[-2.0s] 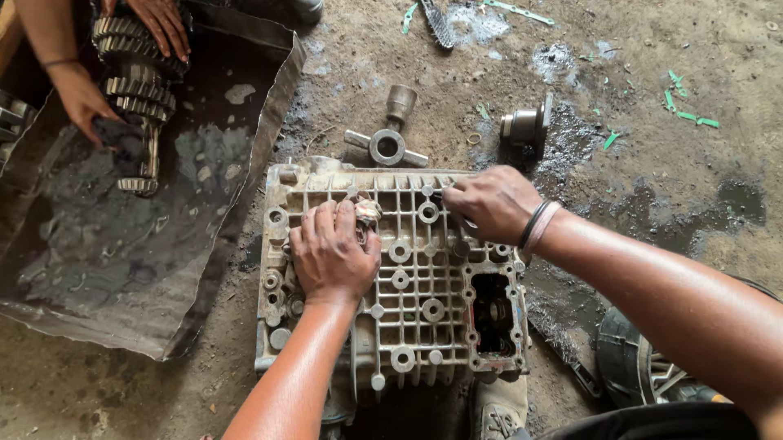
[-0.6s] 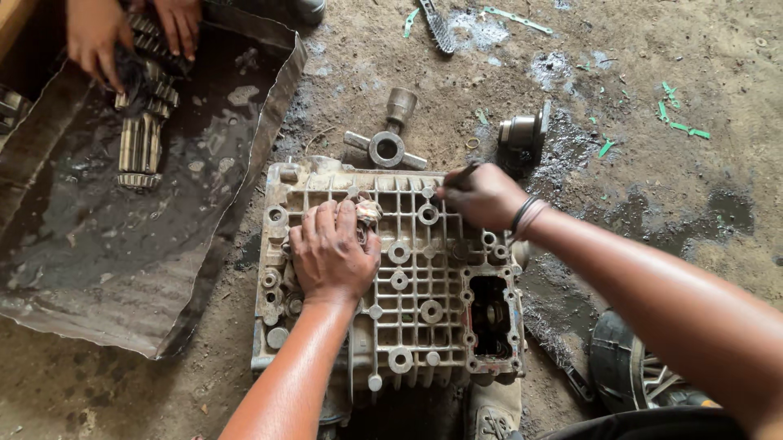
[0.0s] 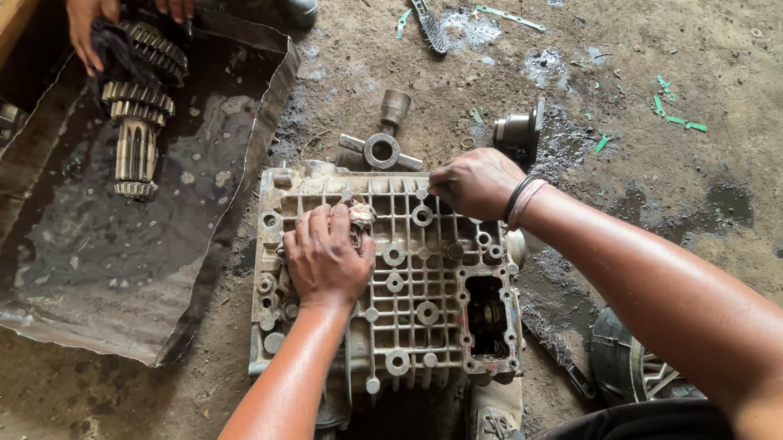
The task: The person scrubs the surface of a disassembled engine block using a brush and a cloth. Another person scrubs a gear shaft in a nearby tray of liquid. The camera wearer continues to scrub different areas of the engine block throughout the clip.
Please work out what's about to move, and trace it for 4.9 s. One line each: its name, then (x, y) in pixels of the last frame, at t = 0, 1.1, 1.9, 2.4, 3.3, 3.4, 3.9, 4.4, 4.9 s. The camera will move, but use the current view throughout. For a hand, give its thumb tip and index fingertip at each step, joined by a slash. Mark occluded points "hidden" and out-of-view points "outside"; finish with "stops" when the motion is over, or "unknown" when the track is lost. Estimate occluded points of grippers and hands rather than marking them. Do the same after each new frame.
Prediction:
thin dark scrubbing tool: (438, 187) (449, 182) (439, 194) (438, 196) (442, 199) (444, 201) (449, 179) (506, 160) (527, 178)
right hand: (440, 183)/(451, 193) (444, 188)/(461, 198) (436, 200)/(447, 206) (437, 191)/(450, 200) (438, 193)/(456, 201) (438, 200)/(452, 200) (430, 193)/(455, 203) (484, 173)/(493, 186) (501, 193)/(499, 196)

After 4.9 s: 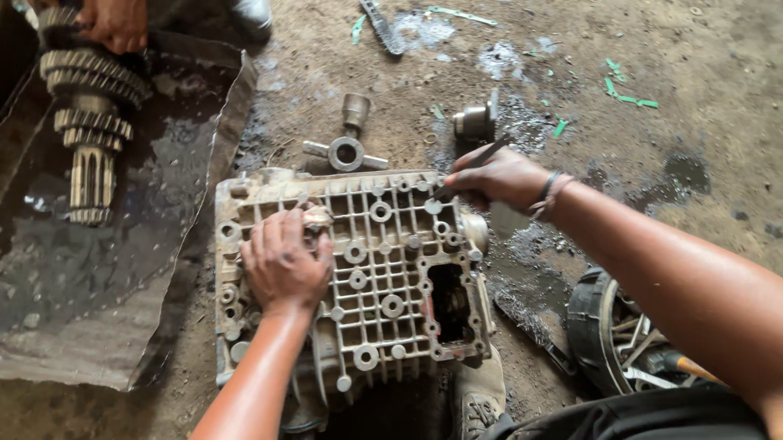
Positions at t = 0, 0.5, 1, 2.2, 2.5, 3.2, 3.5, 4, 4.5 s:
thin dark scrubbing tool: (472, 165) (421, 238) (404, 265) (409, 194) (390, 198) (402, 182) (407, 180) (404, 190) (394, 194)
dirty beige cloth: (316, 221) (379, 278) (364, 289) (323, 251) (323, 250) (320, 250) (319, 249) (322, 248) (327, 249)
left hand: (316, 237)/(294, 213) (386, 291)/(381, 262) (350, 293)/(352, 297) (328, 269)/(306, 236) (327, 269)/(304, 235) (323, 267)/(302, 234) (321, 268)/(300, 235) (323, 267)/(304, 236) (329, 266)/(307, 234)
right hand: (449, 181)/(449, 185) (389, 267)/(384, 273) (416, 268)/(402, 240) (382, 199)/(384, 201) (381, 197)/(389, 198) (381, 187)/(388, 187) (386, 188)/(390, 192) (386, 209)/(399, 211) (392, 190)/(412, 201)

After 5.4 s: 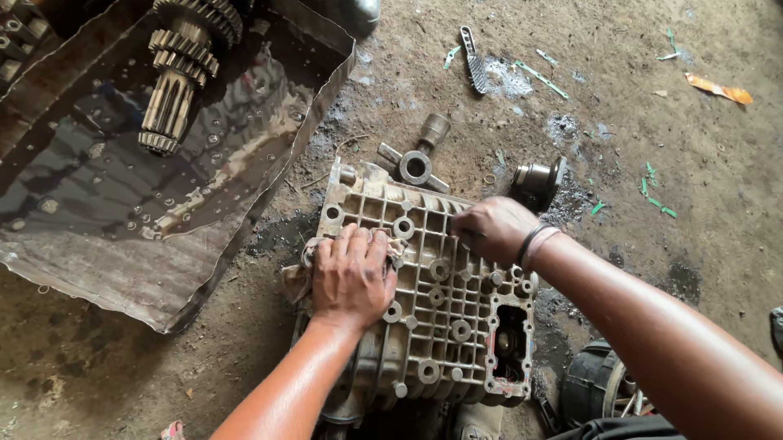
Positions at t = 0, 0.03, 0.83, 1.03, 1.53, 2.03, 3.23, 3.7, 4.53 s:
thin dark scrubbing tool: (462, 230) (463, 230) (460, 225) (465, 223) (463, 226) (466, 230) (450, 230) (444, 228) (457, 231)
left hand: (387, 266)/(376, 232) (387, 266)/(376, 232) (387, 267)/(375, 230) (387, 265)/(375, 230) (386, 264)/(375, 228) (386, 265)/(374, 229) (382, 274)/(370, 232) stops
right hand: (457, 228)/(465, 234) (455, 233)/(459, 236) (454, 227)/(466, 235) (457, 226)/(466, 230) (452, 227)/(464, 235) (451, 225)/(462, 238) (444, 234)/(451, 236) (452, 242)/(443, 231) (450, 230)/(451, 235)

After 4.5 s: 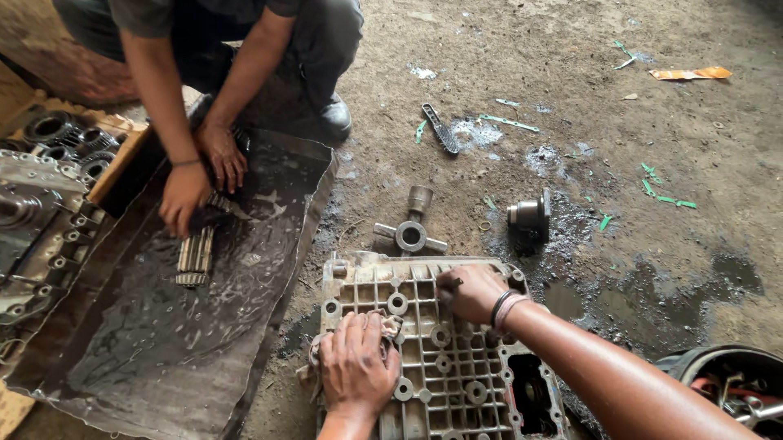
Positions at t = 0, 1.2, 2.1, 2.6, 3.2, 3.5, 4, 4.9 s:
thin dark scrubbing tool: (449, 286) (447, 273) (457, 268) (460, 262) (459, 264) (459, 268) (457, 269) (442, 274)
right hand: (441, 287)/(446, 291) (434, 283)/(444, 287) (445, 278)/(449, 281) (442, 266)/(443, 273) (442, 272)/(448, 280) (440, 280)/(447, 294) (443, 270)/(445, 274) (446, 283)/(452, 289)

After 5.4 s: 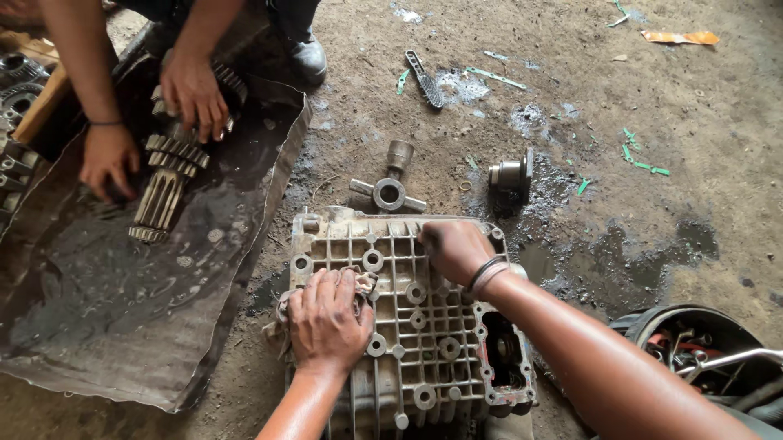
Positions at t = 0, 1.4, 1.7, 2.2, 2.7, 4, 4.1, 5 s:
thin dark scrubbing tool: (429, 240) (437, 225) (426, 234) (436, 223) (448, 222) (416, 221) (420, 220) (429, 227)

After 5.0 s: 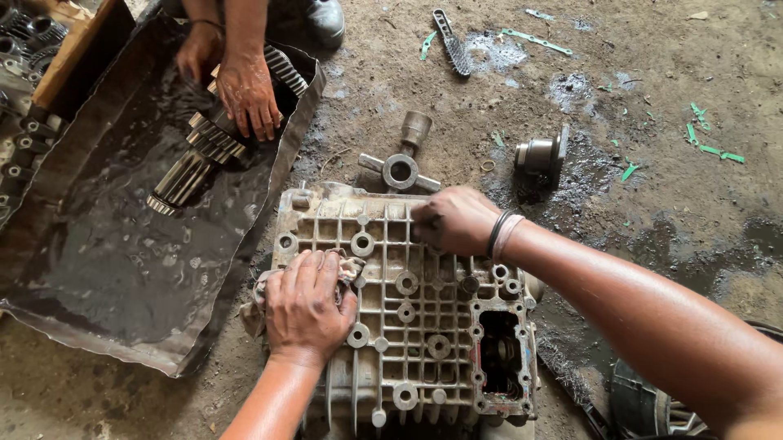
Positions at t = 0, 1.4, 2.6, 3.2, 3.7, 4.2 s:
thin dark scrubbing tool: (429, 221) (425, 210) (422, 195) (405, 212) (426, 211) (422, 194)
right hand: (418, 226)/(434, 231) (413, 225)/(429, 230) (412, 216)/(425, 225) (403, 232)/(421, 237) (423, 231)/(436, 231) (419, 209)/(440, 224)

